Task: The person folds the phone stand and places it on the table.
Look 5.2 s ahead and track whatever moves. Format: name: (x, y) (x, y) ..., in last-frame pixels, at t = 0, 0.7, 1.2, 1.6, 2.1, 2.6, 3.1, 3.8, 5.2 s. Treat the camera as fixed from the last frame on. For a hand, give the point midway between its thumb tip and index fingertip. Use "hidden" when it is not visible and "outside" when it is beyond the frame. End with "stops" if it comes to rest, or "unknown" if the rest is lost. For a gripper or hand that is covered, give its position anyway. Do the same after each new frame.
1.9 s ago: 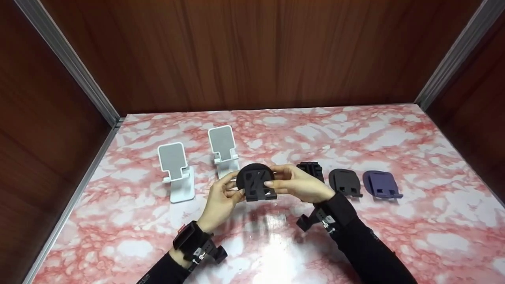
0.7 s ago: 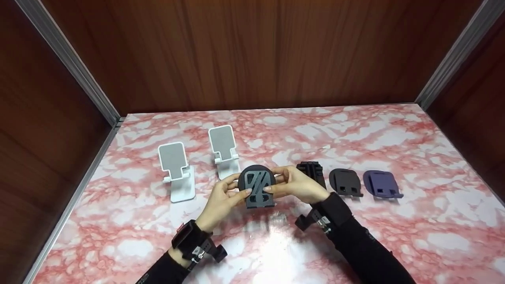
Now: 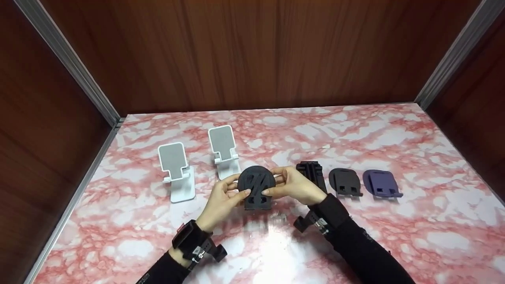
round black phone stand: (256, 186) (258, 187) (262, 181) (273, 175) (275, 182) (275, 183) (274, 184) (273, 184) (277, 186)
left hand: (253, 181) (253, 182) (250, 172) (247, 171) unknown
right hand: (266, 184) (266, 184) (270, 176) (282, 167) (284, 169) (287, 170) (285, 171) (283, 173) (293, 167)

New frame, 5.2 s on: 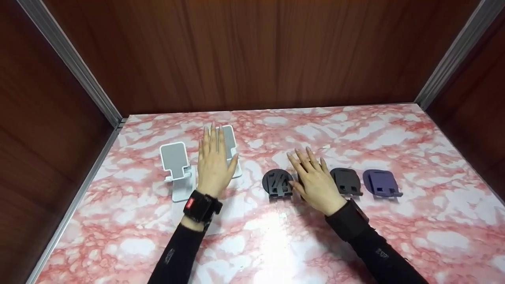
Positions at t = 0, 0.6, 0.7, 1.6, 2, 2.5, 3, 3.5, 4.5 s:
white folding phone stand: (231, 151) (231, 151) (231, 151) (226, 152) (226, 152) (233, 150) (248, 150) (270, 157) (274, 161)
left hand: (233, 139) (223, 133) (222, 132) (221, 136) (222, 138) (228, 136) (244, 133) (266, 139) (273, 140)
right hand: (293, 166) (293, 166) (293, 167) (292, 170) (292, 170) (292, 170) (290, 170) (290, 163) (282, 180)

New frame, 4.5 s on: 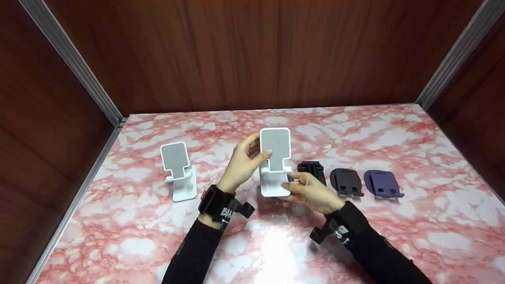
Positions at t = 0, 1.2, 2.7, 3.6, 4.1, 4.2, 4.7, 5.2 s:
white folding phone stand: (275, 162) (273, 165) (283, 168) (288, 162) (291, 159) stops
left hand: (274, 140) (272, 143) (281, 158) (284, 143) (283, 147) (283, 147) (284, 149) (285, 151)
right hand: (283, 180) (282, 181) (299, 160) stops

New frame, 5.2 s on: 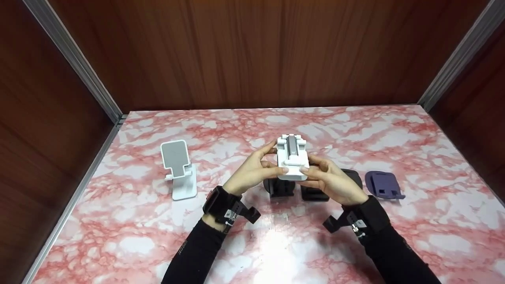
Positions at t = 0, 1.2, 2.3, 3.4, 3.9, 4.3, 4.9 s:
white folding phone stand: (293, 157) (294, 156) (289, 149) (252, 175) (248, 181) stops
left hand: (286, 151) (287, 153) (282, 147) (247, 172) (243, 179) stops
right hand: (303, 159) (304, 160) (315, 149) unknown

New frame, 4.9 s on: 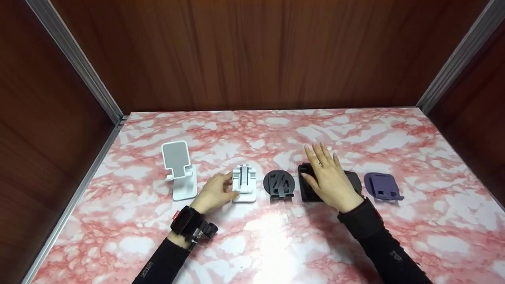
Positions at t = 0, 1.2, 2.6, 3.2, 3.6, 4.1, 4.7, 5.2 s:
white folding phone stand: (180, 170) (180, 170) (180, 170) (180, 171) (180, 170) (185, 168) (202, 166) (223, 173)
left hand: (240, 180) (223, 160) (175, 147) (176, 152) (177, 152) (182, 150) (198, 148) (221, 154)

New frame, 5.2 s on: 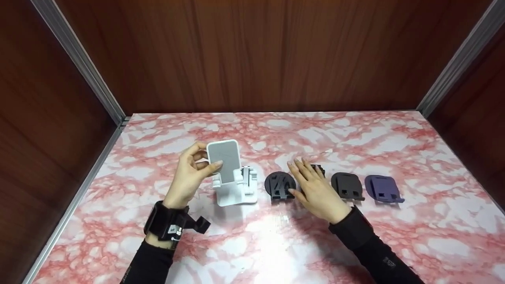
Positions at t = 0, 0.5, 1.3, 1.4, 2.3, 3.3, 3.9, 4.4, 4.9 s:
white folding phone stand: (226, 173) (250, 174) (271, 171) (270, 171) (268, 173) (281, 170) (281, 169) (285, 166) (285, 166)
left hand: (223, 155) (247, 155) (270, 149) (270, 148) (267, 150) (275, 166) (282, 155) (277, 155) (278, 159)
right hand: (293, 174) (281, 183) (279, 192) (277, 193) (277, 194) (295, 168) (292, 170) stops

